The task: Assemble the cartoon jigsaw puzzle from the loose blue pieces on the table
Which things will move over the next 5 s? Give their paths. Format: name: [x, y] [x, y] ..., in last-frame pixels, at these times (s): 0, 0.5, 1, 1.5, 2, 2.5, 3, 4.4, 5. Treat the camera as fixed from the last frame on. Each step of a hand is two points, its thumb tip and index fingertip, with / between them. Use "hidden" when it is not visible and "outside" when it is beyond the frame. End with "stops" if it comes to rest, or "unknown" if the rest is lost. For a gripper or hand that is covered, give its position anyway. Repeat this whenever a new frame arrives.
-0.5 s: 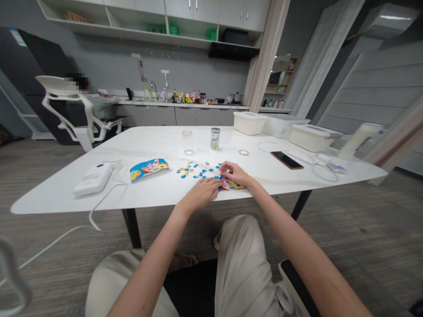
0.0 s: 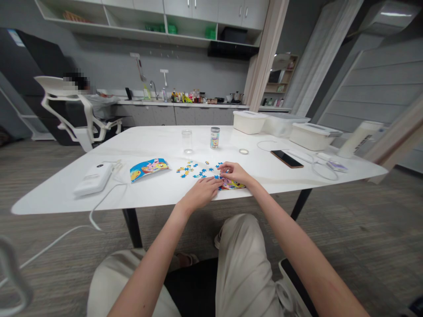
blue jigsaw piece: hidden hidden hidden hidden [216, 171] [217, 170] [216, 170] [220, 168] [234, 160]
left hand: [219, 190]/[225, 184] [218, 190]/[225, 184] [218, 190]/[225, 184] [219, 190]/[225, 184] [218, 189]/[226, 184] [218, 188]/[225, 183] [215, 181]/[217, 179] [219, 172]/[220, 175] [219, 171]/[219, 174]
right hand: [220, 176]/[218, 170] [220, 174]/[220, 171] [220, 174]/[219, 169] [220, 174]/[220, 164] [217, 175]/[215, 168] [217, 172]/[217, 166] [217, 175]/[217, 169] [219, 167]/[220, 167] [232, 152]/[233, 154]

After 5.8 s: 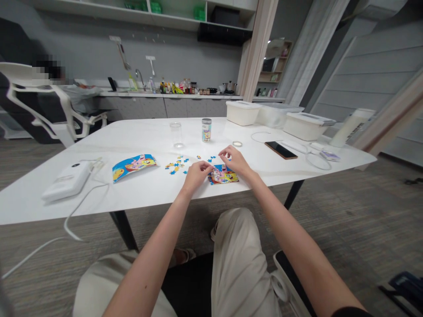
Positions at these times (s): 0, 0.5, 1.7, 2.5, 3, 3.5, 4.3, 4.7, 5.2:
pink and white jigsaw piece: hidden hidden [216, 171] [217, 171] [217, 171] [217, 171] [228, 147] [228, 157] [228, 157]
left hand: [212, 167]/[212, 169] [211, 168]/[212, 170] [208, 181]/[206, 182] [209, 176]/[210, 174] [210, 177]/[213, 177] [208, 175]/[211, 174] [205, 173]/[208, 174] [204, 174]/[207, 174] [204, 174]/[203, 173]
right hand: [223, 158]/[221, 159] [215, 173]/[212, 174] [217, 171]/[216, 173] [218, 172]/[217, 173] [218, 171]/[217, 173] [218, 171]/[217, 173] [228, 146]/[226, 145] [229, 154]/[228, 154] [229, 155]/[227, 154]

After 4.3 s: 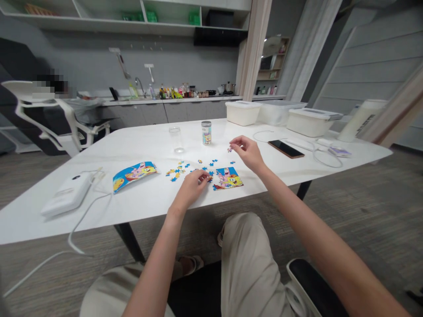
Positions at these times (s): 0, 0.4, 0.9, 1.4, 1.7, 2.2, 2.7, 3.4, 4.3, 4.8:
pink and white jigsaw piece: [229, 150] [231, 160] stops
right hand: [230, 149]/[228, 148] [232, 157]/[230, 156] stops

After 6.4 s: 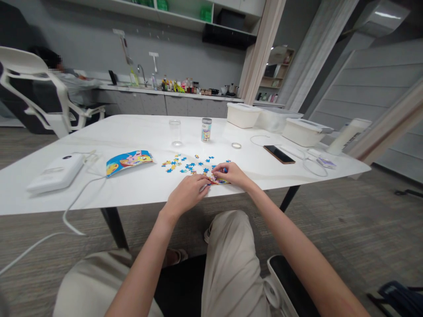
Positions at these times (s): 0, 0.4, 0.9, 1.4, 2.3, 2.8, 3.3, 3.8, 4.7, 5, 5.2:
blue jigsaw piece: [228, 161] [228, 161] [228, 161] [226, 160] [222, 158] [220, 168] [218, 168] [218, 168] [212, 169] stops
right hand: [214, 174]/[211, 174] [213, 176]/[211, 176] [215, 178]/[212, 181] [219, 169]/[216, 175] [223, 162]/[220, 159] [220, 170]/[218, 168] [220, 171]/[218, 169] [219, 170]/[216, 169] [214, 169]/[210, 170] stops

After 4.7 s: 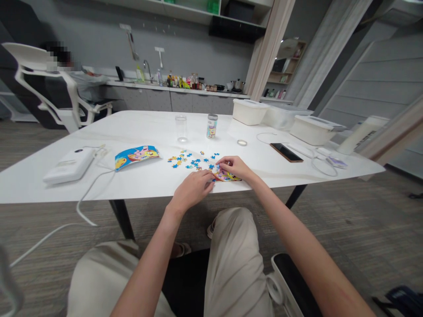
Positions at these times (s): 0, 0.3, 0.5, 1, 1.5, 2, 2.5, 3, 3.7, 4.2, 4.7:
left hand: [214, 183]/[217, 181] [214, 183]/[218, 181] [214, 183]/[218, 181] [214, 183]/[218, 180] [213, 183]/[218, 180] [214, 183]/[217, 180] [214, 166]/[215, 169] [212, 167]/[214, 170] [215, 182]/[219, 178] stops

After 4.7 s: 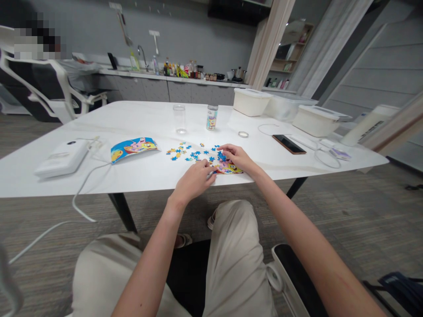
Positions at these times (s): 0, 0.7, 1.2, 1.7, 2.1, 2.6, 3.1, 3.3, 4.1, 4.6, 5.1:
left hand: [215, 174]/[219, 171] [205, 167]/[206, 161] [207, 163]/[207, 166] [208, 163]/[207, 165] [207, 162]/[207, 165] [207, 162]/[207, 164] [210, 167]/[212, 170] [211, 171]/[211, 176] stops
right hand: [222, 153]/[217, 152] [236, 148]/[232, 145] [214, 160]/[210, 158] [210, 161]/[204, 158] [210, 161]/[207, 157] [210, 161]/[206, 161] [212, 160]/[210, 160] [213, 162]/[211, 162] [213, 159]/[208, 159] stops

